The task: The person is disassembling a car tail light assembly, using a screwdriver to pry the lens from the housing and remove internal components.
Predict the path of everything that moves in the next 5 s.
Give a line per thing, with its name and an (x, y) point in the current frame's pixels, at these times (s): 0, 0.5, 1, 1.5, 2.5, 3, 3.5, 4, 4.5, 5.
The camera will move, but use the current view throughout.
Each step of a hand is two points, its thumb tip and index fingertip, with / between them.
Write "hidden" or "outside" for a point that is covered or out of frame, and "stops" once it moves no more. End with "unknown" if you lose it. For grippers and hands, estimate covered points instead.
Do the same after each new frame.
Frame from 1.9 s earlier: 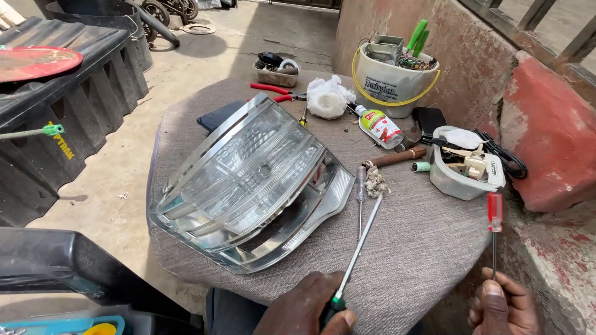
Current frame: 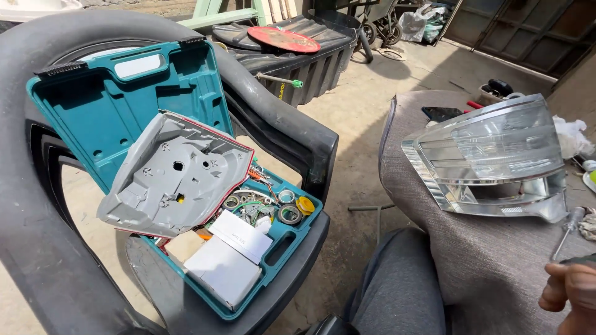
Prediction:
tail light lens and chrome bezel with grey back: (494, 160) (494, 160) (494, 160) (510, 163) outside (558, 231) (568, 213) (535, 219) (543, 220) (538, 224)
small grey two-hole reflector insert: hidden hidden hidden hidden (498, 151) (498, 151) (498, 151) (509, 147) (558, 133) (566, 175)
right hand: (573, 278)/(556, 267) outside outside outside outside/(561, 245) (569, 285)/(563, 282) outside outside outside outside

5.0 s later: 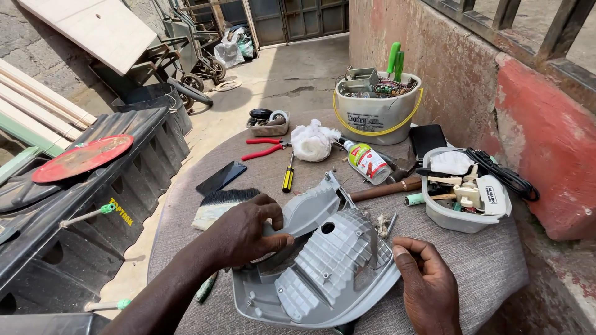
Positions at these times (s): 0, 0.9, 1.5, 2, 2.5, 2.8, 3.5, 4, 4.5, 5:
tail light lens and chrome bezel with grey back: (321, 265) (320, 267) (327, 270) (337, 258) (320, 266) (329, 259) (346, 287) (337, 259) stops
small grey two-hole reflector insert: (298, 219) (306, 215) (300, 229) (289, 261) (289, 266) (296, 254) (321, 254) (304, 300) (273, 289) (361, 230)
left hand: (292, 243)/(277, 229) (307, 234)/(299, 226) (290, 218)/(287, 240) (257, 241)/(254, 250) (245, 274)/(252, 269) (269, 285)/(272, 280) outside (268, 328)/(251, 263) (244, 309)/(210, 238) outside/(305, 258)
right hand: (397, 249)/(395, 241) (392, 250)/(389, 242) (387, 249)/(385, 232) (376, 219)/(370, 203) (355, 207)/(351, 194) (333, 289)/(336, 238) (356, 278)/(351, 236) (349, 325)/(335, 263) (349, 323)/(334, 234) (324, 276)/(330, 241)

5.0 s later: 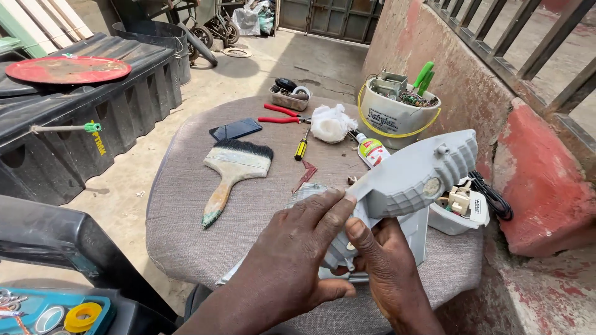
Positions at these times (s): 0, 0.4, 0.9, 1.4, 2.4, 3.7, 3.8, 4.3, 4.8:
tail light lens and chrome bezel with grey back: (396, 237) (396, 237) (396, 237) (396, 237) (396, 237) (339, 216) (340, 218) (340, 198) (332, 195)
small grey two-hole reflector insert: (400, 191) (332, 213) (335, 240) (332, 241) (336, 238) (342, 240) (345, 243) (327, 246) (327, 245)
left hand: (350, 290)/(352, 198) (288, 250)/(300, 198) (289, 252)/(296, 206) (279, 246)/(288, 214) (281, 249)/(288, 214) (293, 218)/(278, 234) (292, 226)/(273, 233) (292, 279)/(257, 238) (300, 287)/(256, 210)
right hand: (353, 223)/(352, 203) (382, 242)/(404, 215) (374, 262)/(369, 222) (372, 262)/(367, 228) (380, 254)/(371, 224) (420, 211)/(411, 215) (426, 209)/(414, 212) (419, 205)/(420, 231) (408, 204)/(397, 203)

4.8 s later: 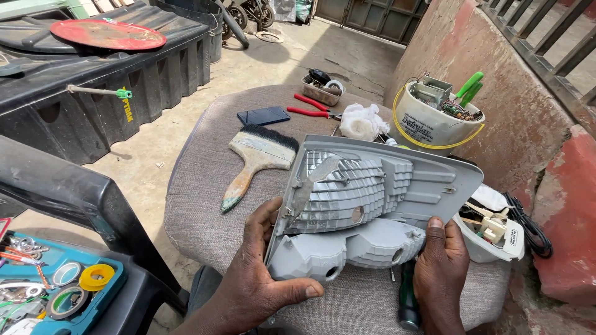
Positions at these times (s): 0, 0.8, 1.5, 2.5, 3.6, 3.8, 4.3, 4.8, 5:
tail light lens and chrome bezel with grey back: (363, 200) (357, 200) (361, 202) (334, 211) (330, 211) (330, 211) (365, 203) (363, 209) (364, 209)
small grey two-hole reflector insert: (346, 249) (335, 252) (334, 255) (336, 229) (329, 225) (327, 229) (337, 248) (339, 254) (342, 255)
left hand: (317, 291)/(279, 203) (322, 290)/(282, 200) (313, 294)/(288, 203) (298, 253)/(272, 198) (291, 236)/(278, 193) (288, 244)/(275, 195) (302, 283)/(285, 203) (309, 296)/(292, 220) (315, 299)/(297, 221)
right hand: (436, 219)/(424, 216) (364, 275)/(372, 226) (375, 261)/(359, 237) (315, 274)/(314, 236) (375, 256)/(358, 212) (370, 255)/(357, 217) (443, 227)/(456, 204) (436, 230)/(458, 215) (437, 231)/(453, 214)

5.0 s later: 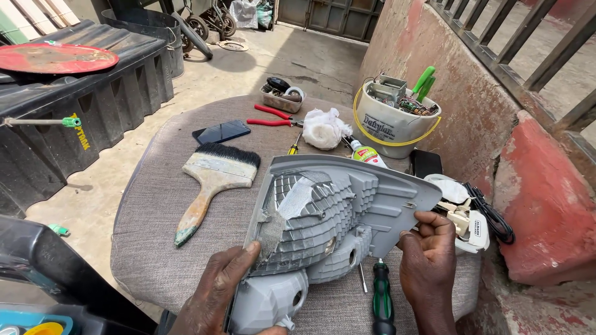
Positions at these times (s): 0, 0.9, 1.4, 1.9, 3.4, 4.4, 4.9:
tail light lens and chrome bezel with grey back: (328, 221) (292, 229) (290, 228) (295, 229) (292, 231) (295, 230) (330, 216)
small grey two-hole reflector insert: (305, 277) (287, 247) (288, 243) (288, 248) (289, 241) (292, 247) (300, 268)
left hand: (282, 331)/(253, 248) (238, 275)/(224, 219) (228, 256)/(231, 242) (229, 248)/(228, 245) (235, 257)/(231, 239) (240, 272)/(227, 221) (274, 317)/(241, 236)
right hand: (404, 234)/(418, 214) (372, 233)/(370, 213) (377, 230)/(371, 213) (377, 230)/(371, 213) (374, 230)/(371, 214) (376, 228)/(373, 214) (371, 236)/(382, 213)

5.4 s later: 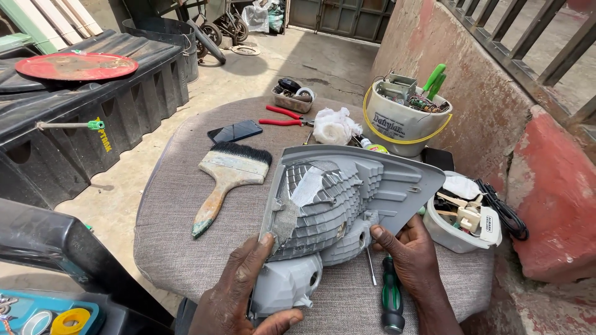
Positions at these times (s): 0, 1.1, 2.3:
tail light lens and chrome bezel with grey back: (335, 209) (336, 206) (304, 240)
small grey two-hole reflector insert: (315, 265) (322, 260) (304, 253)
left hand: (299, 318)/(267, 242) (292, 315)/(254, 229) (253, 277)/(238, 230)
right hand: (375, 229)/(385, 207) (370, 234)/(383, 211) (406, 219)/(387, 207)

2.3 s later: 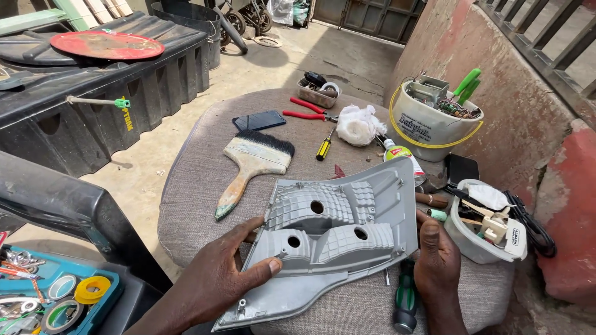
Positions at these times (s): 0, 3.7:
tail light lens and chrome bezel with grey back: (326, 233) (335, 215)
left hand: (276, 262)/(262, 216) outside
right hand: (432, 222)/(411, 208) (348, 228)/(345, 216)

